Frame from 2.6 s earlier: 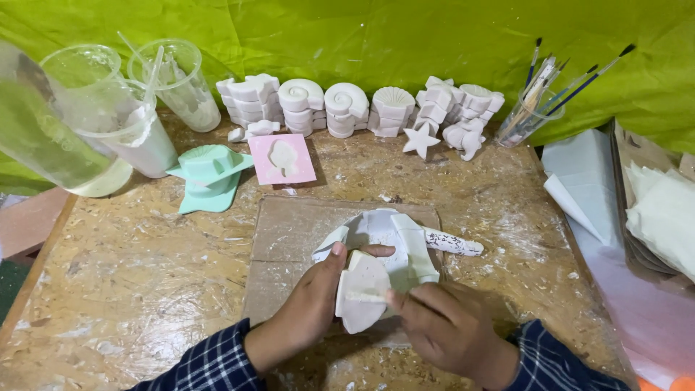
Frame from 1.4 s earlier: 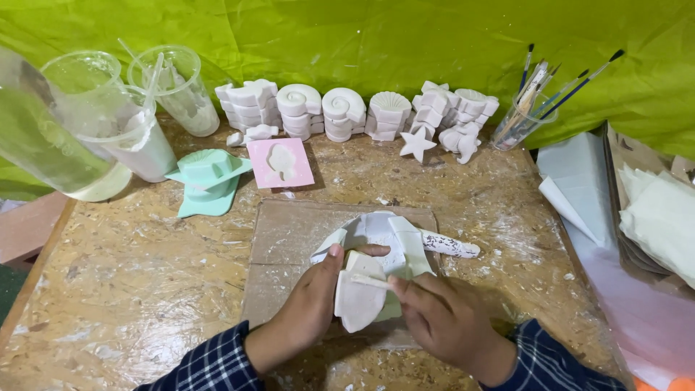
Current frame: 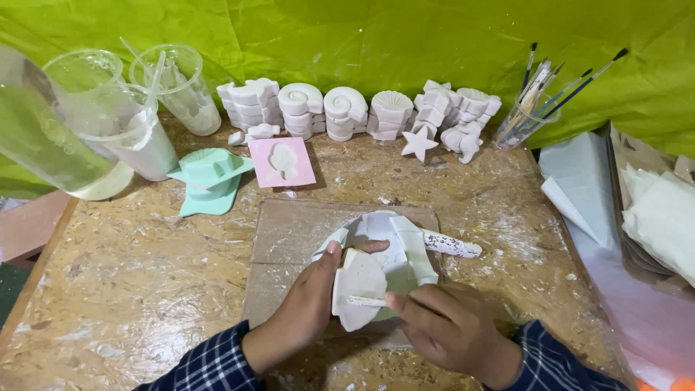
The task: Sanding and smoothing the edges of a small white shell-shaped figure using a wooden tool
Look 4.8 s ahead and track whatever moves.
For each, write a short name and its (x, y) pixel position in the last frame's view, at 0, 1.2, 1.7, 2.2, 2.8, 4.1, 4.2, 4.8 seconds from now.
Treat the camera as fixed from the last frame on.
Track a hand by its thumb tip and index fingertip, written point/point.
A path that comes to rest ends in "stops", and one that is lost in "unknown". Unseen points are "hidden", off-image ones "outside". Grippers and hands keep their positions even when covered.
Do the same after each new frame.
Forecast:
white plaster shell figure: (359, 289) (376, 227) (369, 209) (366, 207) (366, 204) (352, 236) (353, 235) (355, 240)
flat wooden stick tool: (380, 303) (434, 236) (413, 213) (400, 237) (394, 232) (393, 247) (395, 247) (401, 246)
left hand: (333, 241)/(387, 246) (347, 170)/(433, 174) (355, 166)/(418, 182) (352, 164)/(408, 177) (335, 161)/(396, 173) (349, 257)/(348, 207) (347, 258)/(344, 206) (343, 263)/(352, 213)
right hand: (409, 306)/(396, 297) (453, 251)/(455, 231) (438, 228)/(429, 216) (417, 241)/(427, 258) (415, 249)/(420, 251) (407, 273)/(402, 244) (408, 269)/(404, 243) (412, 268)/(409, 244)

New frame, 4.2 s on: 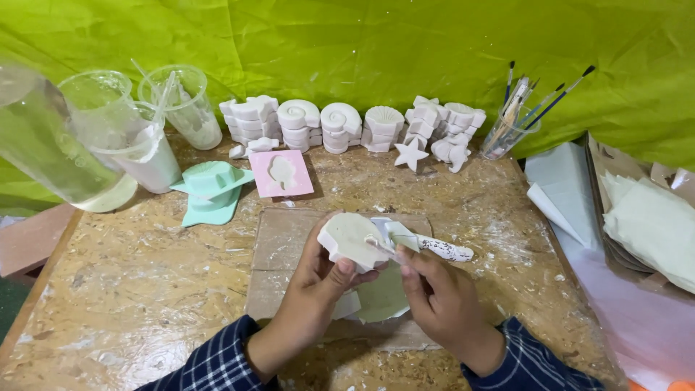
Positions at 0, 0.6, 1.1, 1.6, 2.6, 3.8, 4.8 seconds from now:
white plaster shell figure: (353, 241) (355, 246) (351, 243) (355, 248) (347, 259) (346, 284) (371, 286)
flat wooden stick tool: (392, 253) (398, 252) (393, 267) (393, 257) (385, 254) (380, 263) (422, 260)
left hand: (349, 261)/(344, 215) (345, 267)/(351, 221) (334, 259)/(349, 215) (333, 255)/(355, 213) (321, 247)/(354, 226) (326, 249)/(358, 277) (364, 274)/(384, 253)
right hand: (405, 274)/(401, 249) (408, 272)/(406, 249) (405, 285)/(402, 264) (407, 277)/(404, 256) (400, 274)/(394, 253) (405, 270)/(391, 261) (402, 276)/(397, 266)

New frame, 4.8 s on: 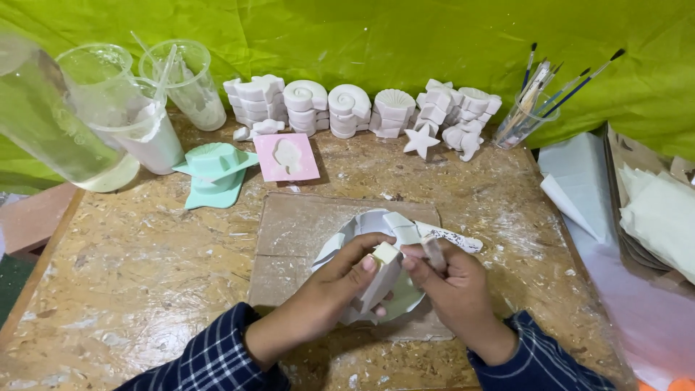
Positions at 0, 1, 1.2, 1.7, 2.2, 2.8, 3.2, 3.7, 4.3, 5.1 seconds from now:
white plaster shell figure: (379, 276) (374, 256) (375, 257) (374, 256) (379, 265) (377, 263) (370, 251) (372, 260) (376, 264) (378, 264)
flat wooden stick tool: (432, 251) (396, 244) (395, 249) (390, 256) (391, 260) (394, 250) (387, 256) (392, 256) (418, 234) (405, 271)
left hand: (373, 264)/(394, 243) (383, 276)/(384, 217) (377, 275)/(383, 215) (376, 273)/(380, 213) (382, 282)/(386, 218) (386, 305)/(391, 216) (381, 282)/(378, 214) (388, 303)/(385, 221) (390, 307)/(378, 235) (388, 295)/(384, 241)
right hand: (411, 267)/(405, 256) (415, 261)/(407, 237) (410, 265)/(404, 241) (401, 278)/(398, 250) (403, 278)/(402, 254) (410, 269)/(407, 245) (406, 272)/(400, 254) (406, 275)/(403, 253) (429, 258)/(428, 229) (419, 284)/(417, 266)

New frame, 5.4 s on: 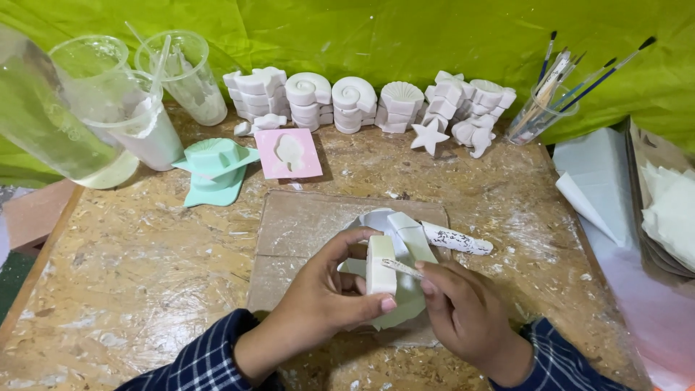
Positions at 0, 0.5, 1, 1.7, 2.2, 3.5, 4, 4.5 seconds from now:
flat wooden stick tool: (412, 272) (410, 270) (411, 276) (412, 263) (407, 269) (402, 266) (405, 258) (403, 265)
left hand: (392, 302)/(382, 238) (390, 302)/(377, 238) (384, 286)/(380, 238) (394, 306)/(394, 232) (385, 284)/(389, 228) (389, 287)/(387, 226) (399, 313)/(392, 229) (393, 308)/(385, 217)

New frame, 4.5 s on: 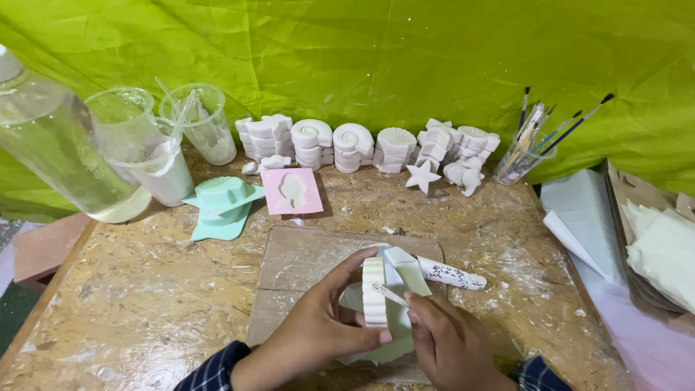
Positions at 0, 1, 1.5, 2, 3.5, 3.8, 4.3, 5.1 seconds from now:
white plaster shell figure: (375, 292) (376, 294) (377, 290) (363, 270) (386, 296) (388, 299) (378, 285) (368, 275)
flat wooden stick tool: (400, 299) (400, 297) (405, 298) (400, 306) (418, 293) (419, 291) (402, 321) (404, 315)
left hand: (389, 338)/(381, 250) (386, 340)/(381, 255) (385, 328)/(380, 253) (372, 300)/(359, 234) (383, 336)/(379, 250) (385, 337)/(381, 252) (378, 327)/(367, 243) (370, 318)/(351, 235)
right hand: (413, 321)/(412, 297) (414, 322)/(413, 300) (415, 323)/(415, 300) (415, 324)/(413, 303) (423, 306)/(424, 289) (424, 301)/(426, 297) (408, 330)/(411, 316) (409, 327)/(408, 312)

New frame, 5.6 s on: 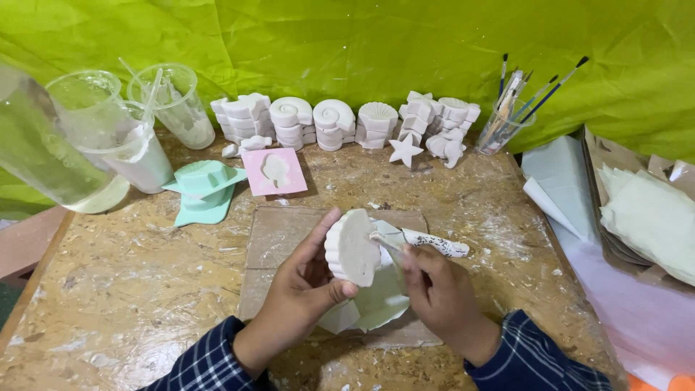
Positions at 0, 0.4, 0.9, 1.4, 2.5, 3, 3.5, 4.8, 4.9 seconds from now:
white plaster shell figure: (352, 248) (359, 256) (371, 262) (367, 258) (375, 279) (382, 298) (376, 275) stops
flat wooden stick tool: (395, 247) (416, 222) (441, 228) stops
left hand: (356, 288)/(338, 211) (359, 296)/(346, 217) (357, 287)/(365, 224) (360, 284)/(357, 219) (377, 319)/(372, 236) (380, 330)/(385, 258) (373, 301)/(369, 262) stops
right hand: (404, 267)/(405, 256) (423, 246)/(424, 232) (429, 223)/(442, 193) (402, 325)/(376, 252) (417, 332)/(379, 295) (386, 315)/(378, 275) (401, 286)/(387, 278) (424, 304)/(390, 284) (429, 299)/(403, 270)

